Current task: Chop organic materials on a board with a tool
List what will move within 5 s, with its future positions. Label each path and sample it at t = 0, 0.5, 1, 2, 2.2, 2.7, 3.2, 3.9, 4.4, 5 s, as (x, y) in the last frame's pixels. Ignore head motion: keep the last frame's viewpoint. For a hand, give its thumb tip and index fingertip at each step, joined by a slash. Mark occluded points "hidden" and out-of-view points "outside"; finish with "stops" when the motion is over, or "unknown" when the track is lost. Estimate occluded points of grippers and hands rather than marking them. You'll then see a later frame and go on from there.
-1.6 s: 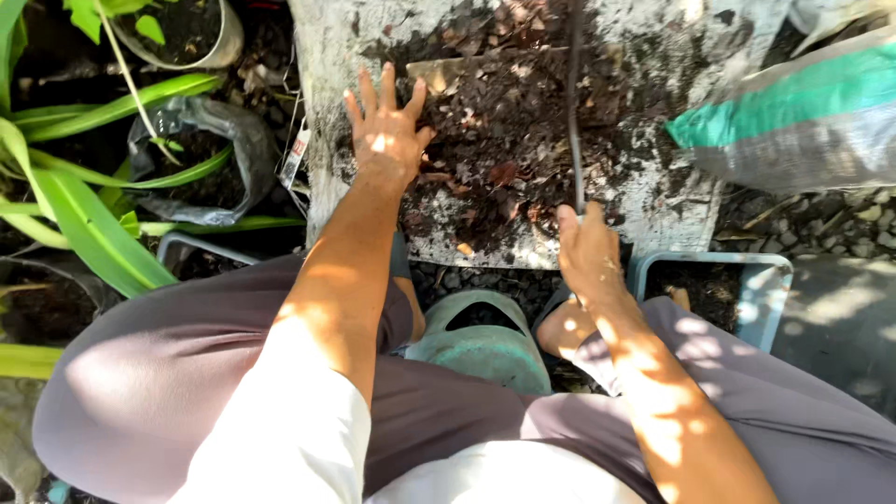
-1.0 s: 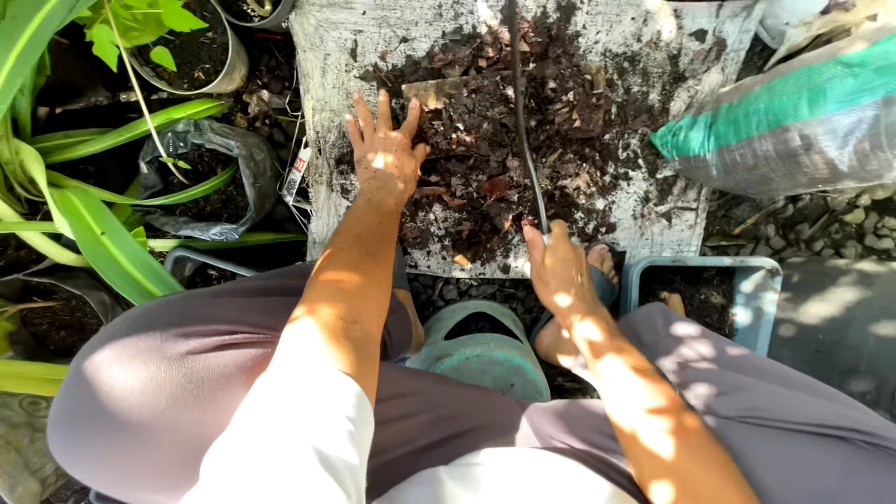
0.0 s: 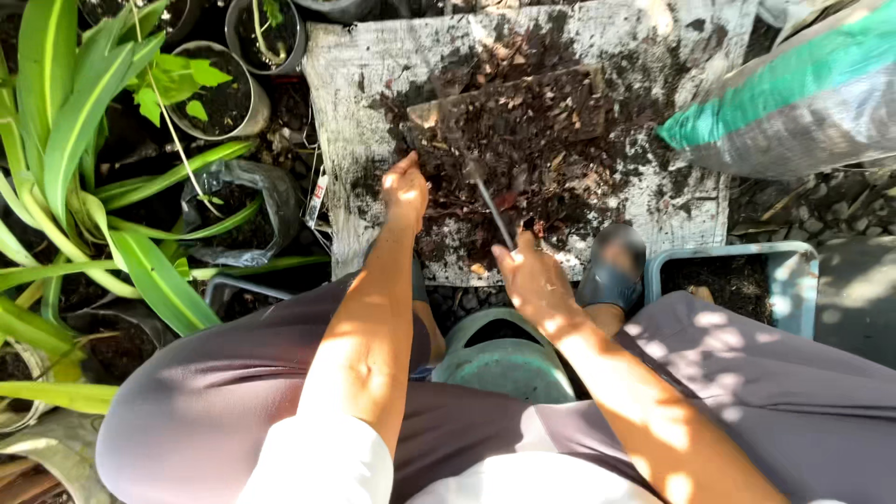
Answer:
long dark machete: (472, 168) (468, 168) (508, 134) (604, 94) (609, 94) (605, 95) (563, 106) (532, 104) (525, 117) (520, 99)
left hand: (419, 158)/(419, 151) (410, 166)/(408, 158) (411, 168)/(401, 168) (486, 183)/(481, 181) (528, 193)/(472, 169) (547, 143)/(541, 131) (538, 115)/(528, 102) (511, 126)/(506, 124) (491, 134)/(489, 111) (412, 195)/(409, 194)
right hand: (491, 249)/(512, 248) (499, 245)/(517, 248) (532, 232)/(548, 238) (610, 180)/(614, 174) (602, 175)/(598, 193) (611, 186)/(609, 203) (587, 198)/(590, 211) (558, 201)/(562, 227) (554, 196)/(555, 206) (549, 203)/(550, 228)

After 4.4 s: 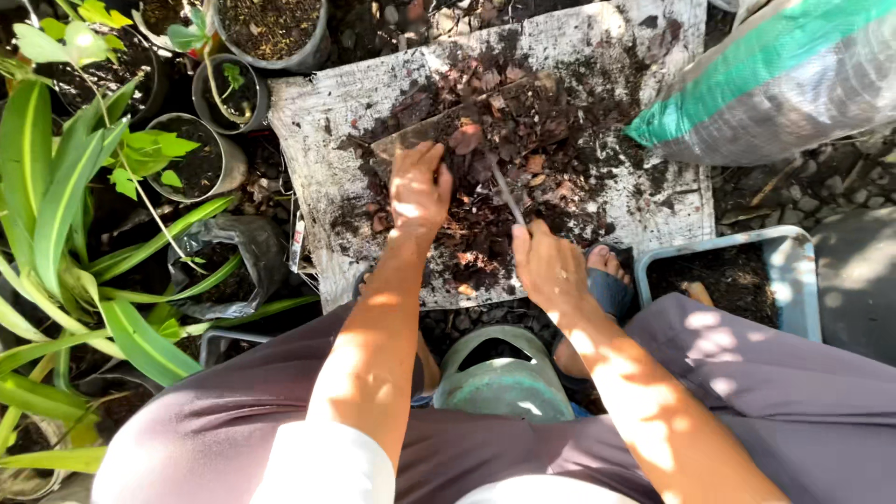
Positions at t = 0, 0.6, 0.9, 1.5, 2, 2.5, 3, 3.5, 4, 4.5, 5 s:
long dark machete: (489, 151) (478, 138) (492, 129) (542, 131) (578, 124) (619, 85) (562, 96) (556, 106) (504, 135) (483, 128) (445, 159)
pile of dark leafy compost: (483, 165) (483, 165) (483, 165) (483, 165) (483, 186) (493, 166) (494, 160) (502, 164) (488, 166) stops
left hand: (458, 171)/(453, 150) (401, 232)/(399, 231) (426, 235)/(422, 235) (490, 242)/(449, 225) (483, 259)/(462, 249) (548, 168)/(487, 215) (526, 210)/(509, 199) (507, 160)/(492, 109) (484, 168)/(458, 117) (459, 171)/(426, 145) (440, 201)/(400, 190)
right hand: (526, 225)/(532, 232) (519, 234)/(529, 255) (527, 230)/(539, 253) (573, 215)/(576, 234) (593, 180)/(599, 222) (631, 171)/(633, 210) (607, 198)/(606, 219) (594, 200)/(599, 232) (549, 212)/(562, 245) (531, 215)/(547, 236) (498, 227)/(520, 248)

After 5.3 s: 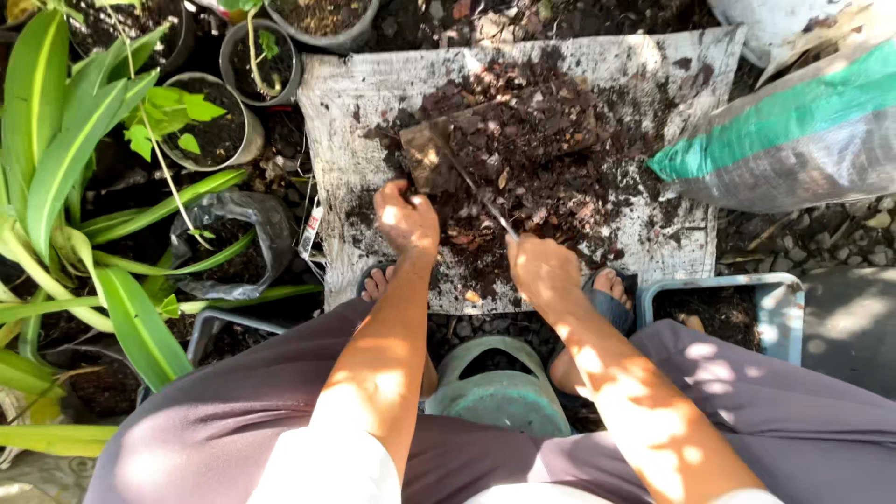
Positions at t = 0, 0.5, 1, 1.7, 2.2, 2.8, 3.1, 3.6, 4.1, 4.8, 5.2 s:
long dark machete: (462, 171) (499, 124) (567, 97) (598, 87) (572, 94) (535, 96) (515, 121) (484, 135) (467, 191) (540, 123) (658, 99)
left hand: (420, 197)/(409, 186) (399, 187)/(386, 180) (442, 90)/(421, 87) (528, 86)/(521, 82) (511, 132)/(514, 107) (488, 149)/(483, 130) (484, 157)/(486, 143) (402, 170)/(391, 170) (388, 188)/(380, 187) (442, 219)/(427, 212) (547, 198)/(476, 191)
right hand: (512, 233)/(525, 254) (542, 223)/(560, 247) (599, 225)/(578, 264) (608, 212)/(599, 250) (596, 210)/(598, 240) (563, 215)/(571, 250) (557, 215)/(568, 253) (529, 217)/(540, 254) (504, 245)/(520, 259) (578, 213)/(587, 246) (655, 206)/(642, 239)

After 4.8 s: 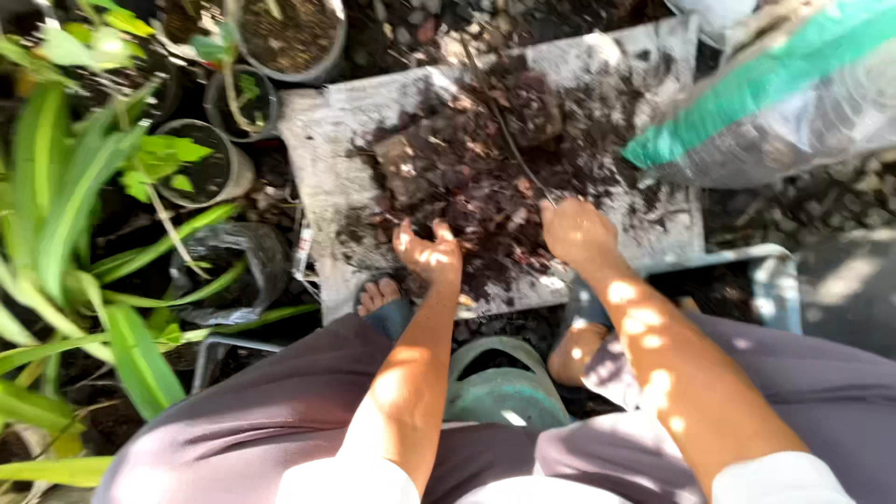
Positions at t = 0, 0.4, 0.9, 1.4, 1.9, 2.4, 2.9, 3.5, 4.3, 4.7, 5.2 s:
long dark machete: (504, 129) (608, 93) (523, 112) (481, 143) (449, 139) (420, 154) (441, 149) (539, 81) (497, 141) (442, 145) (439, 165)
left hand: (428, 231)/(412, 225) (526, 199)/(457, 201) (483, 187)/(469, 171) (433, 165)/(407, 153) (390, 176)/(388, 164) (376, 241)/(368, 235) (453, 262)/(421, 227) (504, 148)/(493, 129) (408, 222)/(399, 218) (417, 229)/(396, 223) (436, 237)/(401, 225)
right hand: (552, 209)/(566, 240) (620, 193)/(614, 226) (568, 210)/(568, 222) (516, 212)/(533, 228) (501, 208)/(521, 226) (475, 226)/(495, 242) (507, 236)/(513, 252) (585, 200)/(580, 222) (527, 208)/(539, 224) (494, 232)/(509, 247) (493, 233)/(510, 256)

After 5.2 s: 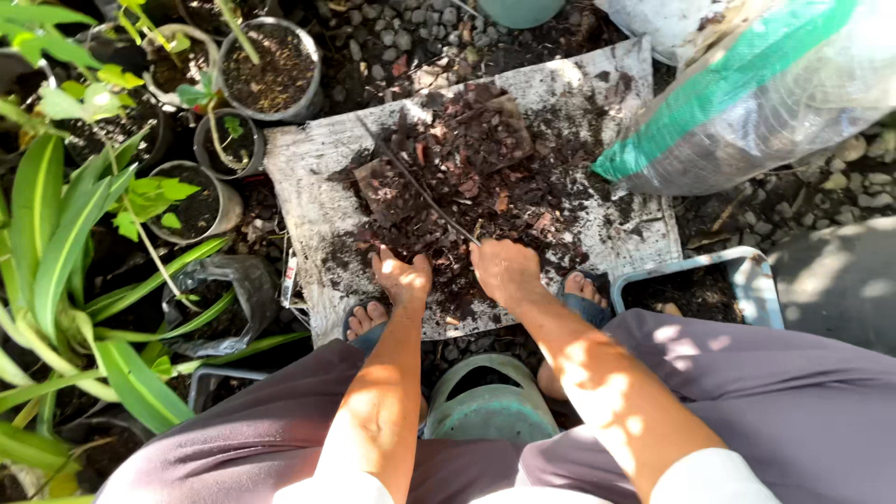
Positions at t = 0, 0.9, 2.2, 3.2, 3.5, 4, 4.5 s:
long dark machete: (416, 185) (555, 127) (488, 150) (428, 178) (407, 188) (405, 188) (455, 161)
left hand: (423, 255)/(388, 245) (532, 220)/(482, 192) (447, 195)/(428, 165) (403, 247)/(389, 247) (403, 249)/(389, 248) (396, 253)/(393, 253) (397, 251)/(354, 244)
right hand: (472, 247)/(490, 268) (587, 231)/(582, 257) (517, 219)/(532, 235) (473, 248)/(489, 267) (456, 247)/(474, 266) (460, 253)/(473, 269) (512, 230)/(523, 246)

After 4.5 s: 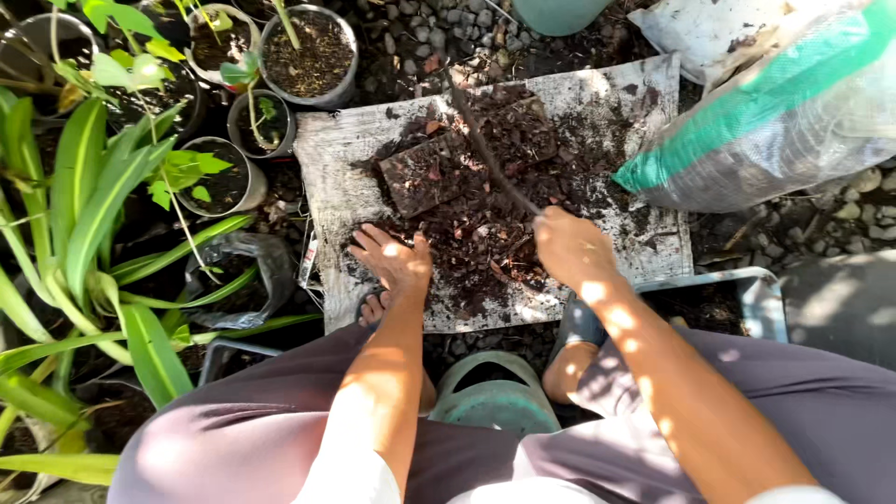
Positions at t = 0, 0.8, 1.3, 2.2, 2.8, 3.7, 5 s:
long dark machete: (486, 151) (586, 148) (549, 134) (488, 154) (448, 166) (590, 146) (498, 228)
pile of dark leafy compost: (476, 189) (488, 174) stops
left hand: (415, 239)/(373, 229) (510, 201)/(473, 217) (521, 153)/(498, 114) (465, 156)/(440, 139) (397, 227)/(388, 232) (432, 233)/(397, 227) (448, 184)/(429, 184)
right hand: (537, 223)/(545, 241) (607, 255)/(589, 259) (583, 220)/(577, 253) (527, 229)/(533, 263) (499, 234)/(508, 267) (601, 248)/(598, 271) (532, 297)/(554, 315)

